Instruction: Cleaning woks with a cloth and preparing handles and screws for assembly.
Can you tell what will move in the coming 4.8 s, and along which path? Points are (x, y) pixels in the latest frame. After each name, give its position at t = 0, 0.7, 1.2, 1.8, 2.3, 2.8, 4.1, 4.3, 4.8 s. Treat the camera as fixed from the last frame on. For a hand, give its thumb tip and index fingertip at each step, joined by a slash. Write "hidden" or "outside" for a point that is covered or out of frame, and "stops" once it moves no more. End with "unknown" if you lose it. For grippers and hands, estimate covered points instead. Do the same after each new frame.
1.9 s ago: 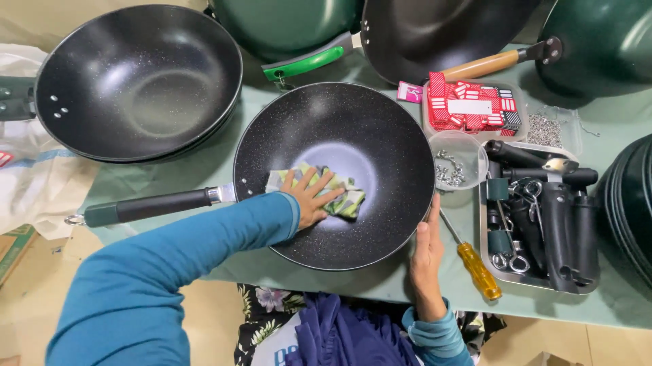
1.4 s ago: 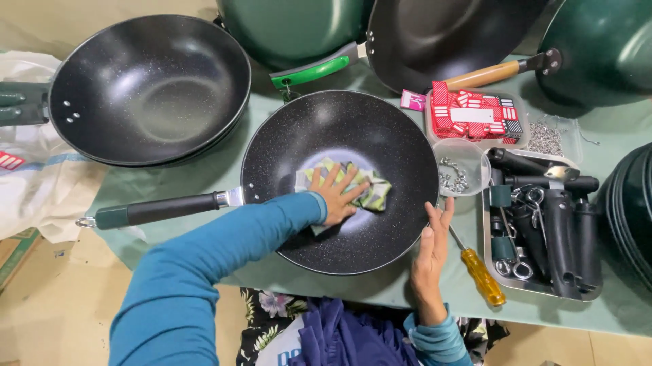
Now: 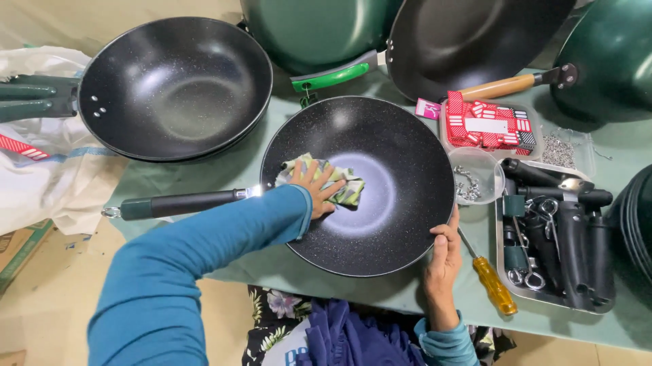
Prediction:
green patterned cloth: (326, 182) (317, 184) (350, 198) (335, 218) (384, 169) (379, 247) (306, 190) (318, 191) (369, 209)
left hand: (337, 205)/(346, 180) (329, 205)/(331, 182) (362, 216)/(368, 194) (337, 242)/(350, 219) (401, 184)/(402, 159) (388, 266)/(397, 250) (304, 211)/(313, 193) (326, 221)/(334, 193) (381, 226)/(386, 207)

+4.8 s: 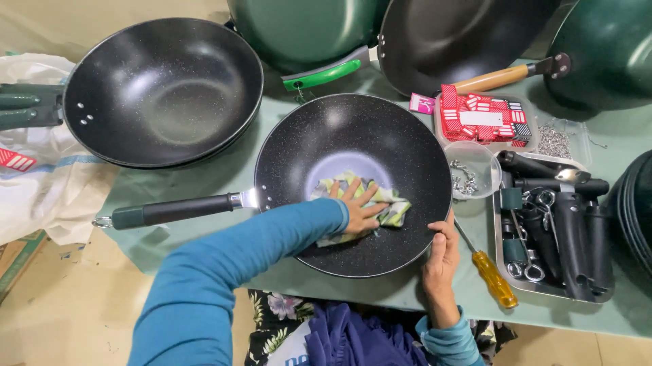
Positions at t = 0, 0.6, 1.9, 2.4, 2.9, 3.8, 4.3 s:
black speckled wok with black and green handle: (352, 185) (352, 187) (352, 184) (352, 185) (352, 185) (352, 192) (258, 161)
green patterned cloth: (367, 207) (348, 179) (377, 226) (490, 298) (446, 252) (373, 287) (373, 287)
left hand: (380, 224)/(384, 205) (353, 197)/(363, 175) (344, 228)/(371, 218) (450, 301)/(477, 275) (435, 290)/(432, 249) (257, 231)/(246, 204) (118, 219)/(100, 181)
right hand: (442, 234)/(430, 224) (440, 234)/(427, 226) (443, 232)/(430, 222) (487, 272)/(481, 233) (469, 244)/(467, 230) (433, 203)/(434, 199) (376, 166)/(375, 152)

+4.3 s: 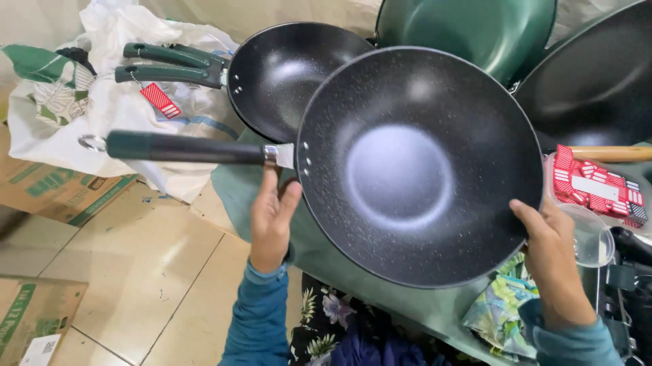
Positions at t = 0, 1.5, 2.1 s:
black speckled wok with black and green handle: (419, 168) (317, 80) (315, 70)
left hand: (296, 183)/(275, 147) (241, 89)/(220, 73) (274, 85)/(269, 47)
right hand: (515, 203)/(508, 190) (390, 107)/(392, 101) (417, 112)/(417, 93)

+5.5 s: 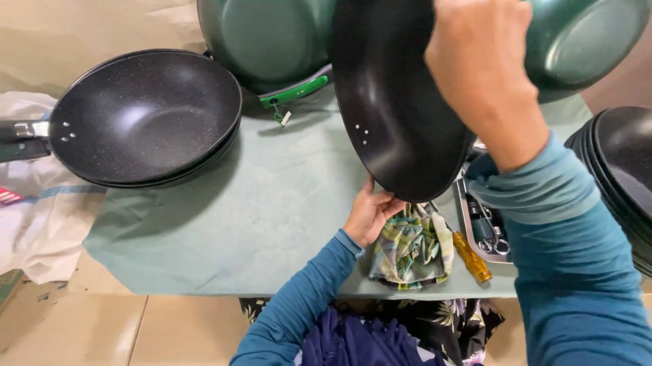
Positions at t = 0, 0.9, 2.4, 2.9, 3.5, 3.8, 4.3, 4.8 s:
green patterned cloth: (413, 247) (413, 247) (413, 247) (413, 247) (413, 247) (399, 228) (385, 237) (358, 260)
dark green wok without handle: (402, 97) (305, 176) (318, 162) (327, 165) (327, 168) (327, 165) (328, 162) (330, 167)
left hand: (392, 196)/(382, 164) (408, 266)/(398, 251) (260, 186)/(279, 200) (250, 169)/(266, 182) (308, 232)/(330, 252) (312, 229)/(333, 252) (313, 224)/(334, 250) (316, 229)/(337, 256)
right hand: (439, 31)/(428, 22) (217, 186)/(221, 173) (400, 197)/(400, 175) (395, 208)/(409, 190) (392, 218)/(407, 197) (395, 242)/(410, 216) (380, 258)/(376, 236) (357, 252)/(365, 239)

